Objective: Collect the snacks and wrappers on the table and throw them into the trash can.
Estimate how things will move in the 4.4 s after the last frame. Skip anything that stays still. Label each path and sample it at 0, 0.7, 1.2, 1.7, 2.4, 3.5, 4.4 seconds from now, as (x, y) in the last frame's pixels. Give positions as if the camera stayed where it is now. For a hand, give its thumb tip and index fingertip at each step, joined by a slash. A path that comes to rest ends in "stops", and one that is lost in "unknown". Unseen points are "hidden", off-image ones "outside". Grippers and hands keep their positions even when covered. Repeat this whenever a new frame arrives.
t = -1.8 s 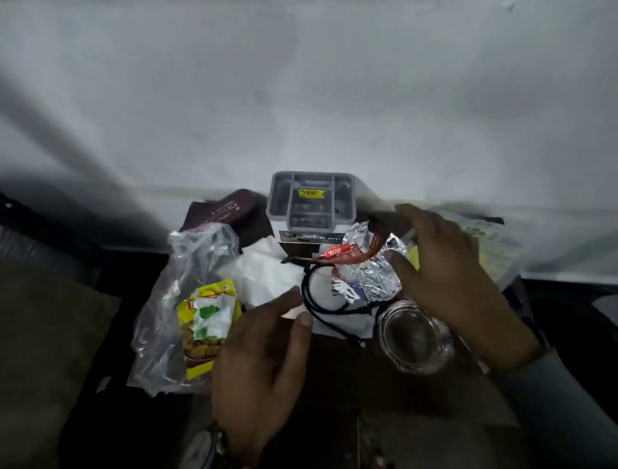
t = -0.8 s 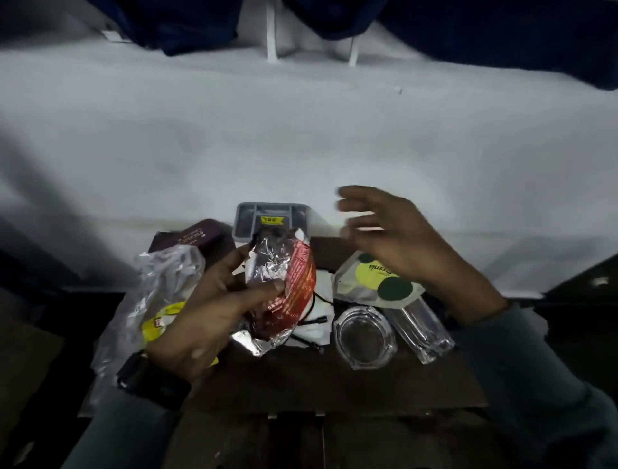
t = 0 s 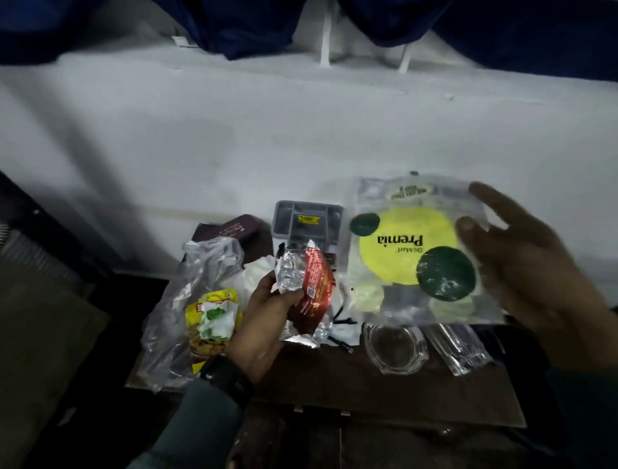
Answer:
red and silver foil wrapper: (307, 292) (176, 294) (20, 296) (138, 317) (202, 306) (153, 340) (145, 354)
clear Premia pouch with yellow and green circles: (417, 251) (263, 290) (37, 298) (124, 358) (189, 346) (134, 378) (124, 391)
clear plastic bag: (185, 305) (185, 305) (185, 305) (194, 293) (221, 259) (180, 309) (175, 321)
yellow snack packet: (211, 327) (211, 327) (211, 327) (211, 327) hidden (254, 299) (253, 320)
left hand: (305, 296)/(304, 273) (252, 295)/(228, 271) (25, 294)/outside (127, 320)/(136, 247) (184, 296)/(171, 224) (146, 326)/(135, 267) (139, 343)/(126, 283)
right hand: (460, 223)/(472, 184) (297, 260)/(310, 221) (224, 271)/(211, 246) (223, 260)/(192, 227) (235, 282)/(215, 266) (264, 310)/(264, 274) (256, 290)/(243, 294)

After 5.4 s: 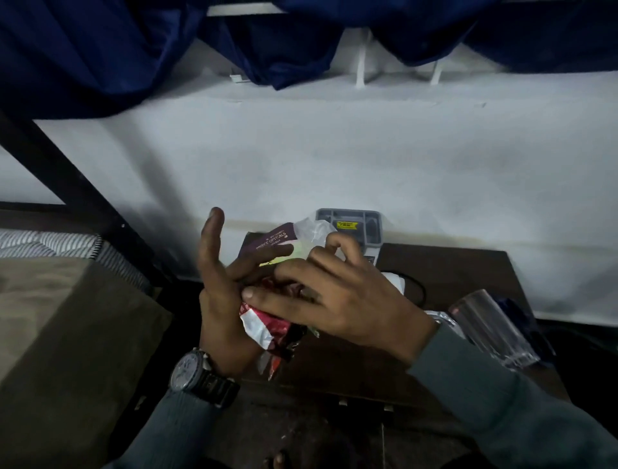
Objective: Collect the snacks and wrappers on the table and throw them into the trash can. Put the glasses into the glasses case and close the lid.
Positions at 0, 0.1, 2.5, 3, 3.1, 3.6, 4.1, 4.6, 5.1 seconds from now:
red and silver foil wrapper: (272, 324) (278, 319) hidden hidden hidden (552, 376) hidden hidden hidden
clear plastic bag: (311, 237) (321, 233) hidden hidden hidden (570, 409) hidden hidden hidden
black charging cable: (413, 287) (413, 287) (413, 287) (413, 287) (413, 287) (413, 287) (413, 287) (413, 287) (363, 304)
right hand: (294, 270)/(253, 272) (299, 273)/(268, 279) unknown

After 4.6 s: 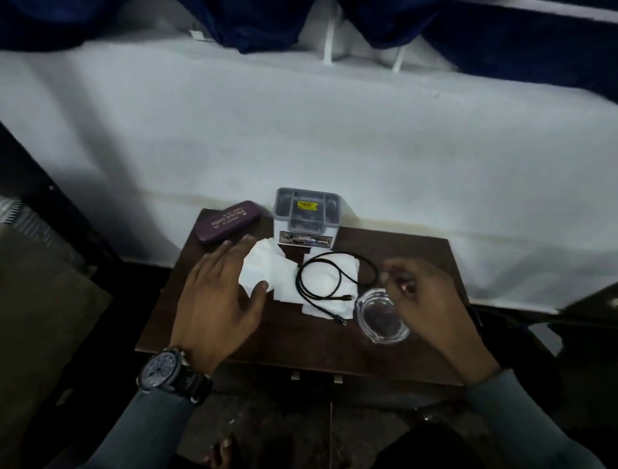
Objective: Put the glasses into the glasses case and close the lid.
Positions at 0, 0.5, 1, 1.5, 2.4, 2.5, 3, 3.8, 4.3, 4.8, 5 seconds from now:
black charging cable: (330, 281) (318, 284) (310, 277) (299, 231) (319, 287) stops
blue glasses: (459, 303) (459, 303) (459, 303) (459, 303) (459, 303) (459, 303) (460, 299) (221, 198) (213, 208) (284, 212) (296, 231)
maroon glasses case: (227, 221) (227, 221) (227, 221) (227, 221) (227, 221) (227, 221) (227, 221) (227, 221) (207, 214) (264, 226) (273, 227)
left hand: (263, 286)/(251, 242) (269, 282)/(265, 250) (296, 275)/(277, 234) (276, 239)/(267, 213) (270, 264)/(255, 243) (275, 263)/(261, 241) (269, 262)/(256, 242) (227, 253)/(199, 225) (213, 246)/(185, 229) (256, 238)/(227, 207) (273, 240)/(244, 207)
right hand: (386, 276)/(382, 264) (321, 262)/(318, 259) (318, 246)/(314, 239) (337, 165)/(335, 160) (438, 231)/(442, 227) (448, 264)/(455, 260) (447, 302)/(454, 294) (235, 212)/(219, 192) (226, 228)/(214, 203) (274, 239)/(270, 215) (297, 249)/(284, 229)

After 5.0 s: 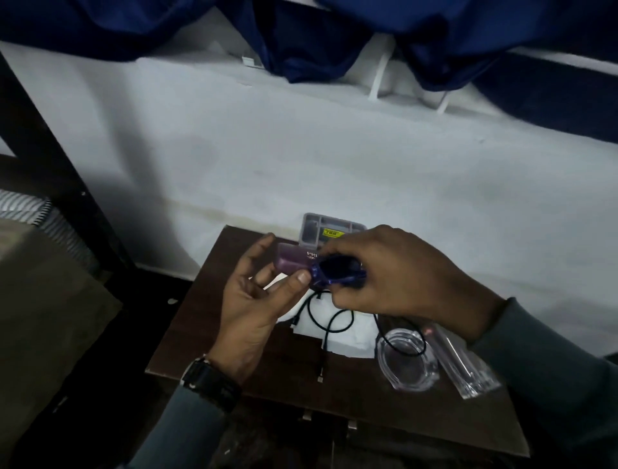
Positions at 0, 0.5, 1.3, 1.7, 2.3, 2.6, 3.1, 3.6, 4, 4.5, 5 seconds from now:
blue glasses: (338, 272) (344, 277) (375, 210) (310, 268) (322, 271) (316, 267) hidden hidden hidden hidden hidden
maroon glasses case: (309, 261) (318, 263) (331, 261) (332, 250) (326, 255) (319, 251) (310, 258) (307, 257) (294, 258) (232, 216) (239, 235)
left hand: (311, 277)/(279, 235) (314, 273)/(278, 226) (302, 285)/(275, 240) (303, 285)/(278, 233) (293, 283)/(269, 235) (286, 281)/(264, 235) (281, 271)/(258, 233) (288, 274)/(267, 238) (280, 273)/(257, 237) (229, 267)/(209, 255) (263, 306)/(244, 262)
right hand: (336, 289)/(321, 265) (348, 282)/(323, 240) (358, 215)/(357, 191) (319, 283)/(313, 223) (374, 198)/(365, 196) (351, 223)/(341, 220) (338, 276)/(330, 252) (315, 278)/(313, 243) (308, 276)/(304, 246) (243, 233)/(246, 214) (243, 258)/(246, 225)

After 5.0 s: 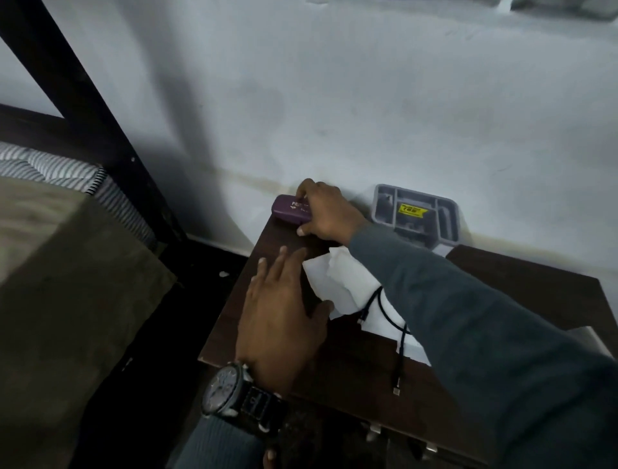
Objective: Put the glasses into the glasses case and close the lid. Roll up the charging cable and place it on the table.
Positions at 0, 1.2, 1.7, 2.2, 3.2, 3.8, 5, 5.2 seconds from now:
black charging cable: (394, 324) (430, 317) (459, 248) (409, 236) (454, 288) (428, 309) (348, 242) (384, 266)
maroon glasses case: (301, 210) (441, 219) stops
left hand: (330, 298)/(307, 243) (402, 279)/(401, 243) (416, 215)/(405, 156) (368, 196)/(374, 177) (412, 217)/(324, 130) (394, 196)/(372, 173) (343, 172)/(407, 165) (391, 226)/(408, 268)
right hand: (301, 236)/(304, 198) (466, 277)/(455, 268) (580, 144)/(558, 132) (418, 296)/(432, 216) (489, 204)/(455, 192) (455, 230)/(432, 221) (381, 291)/(393, 319) (414, 258)/(414, 269)

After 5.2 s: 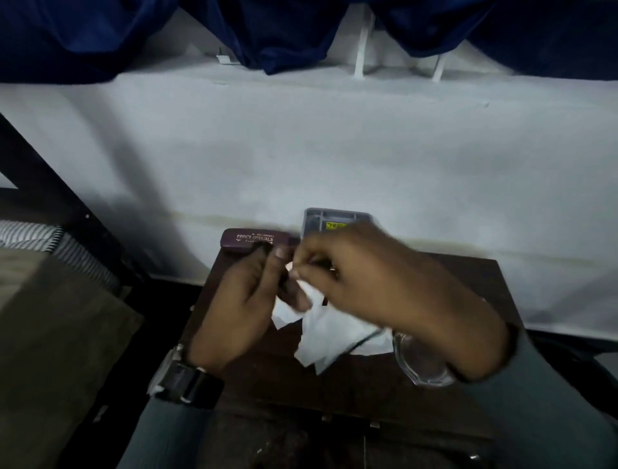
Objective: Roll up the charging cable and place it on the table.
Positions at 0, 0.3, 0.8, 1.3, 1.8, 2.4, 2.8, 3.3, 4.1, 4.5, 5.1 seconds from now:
black charging cable: (287, 276) (252, 262) (270, 273) (289, 273) (260, 254) (288, 274) (303, 293) (304, 300) (307, 293) (323, 304) (316, 291)
left hand: (280, 246)/(303, 274) (231, 218)/(264, 218) (269, 234)/(297, 243) (288, 245)/(325, 274) (264, 235)/(289, 233) (270, 240)/(279, 294) (276, 243)/(286, 247) (280, 238)/(287, 238) (294, 254)/(297, 248) (318, 264)/(309, 251) (304, 248)/(311, 246)
right hand: (291, 267)/(297, 274) (292, 255)/(291, 269) (291, 225)/(287, 237) (314, 214)/(310, 221) (291, 298)/(285, 306) (308, 294)/(291, 267) (308, 293)/(288, 243) (301, 291)/(295, 287) (325, 287)/(305, 254) (336, 297)/(326, 304) (319, 283)/(315, 262)

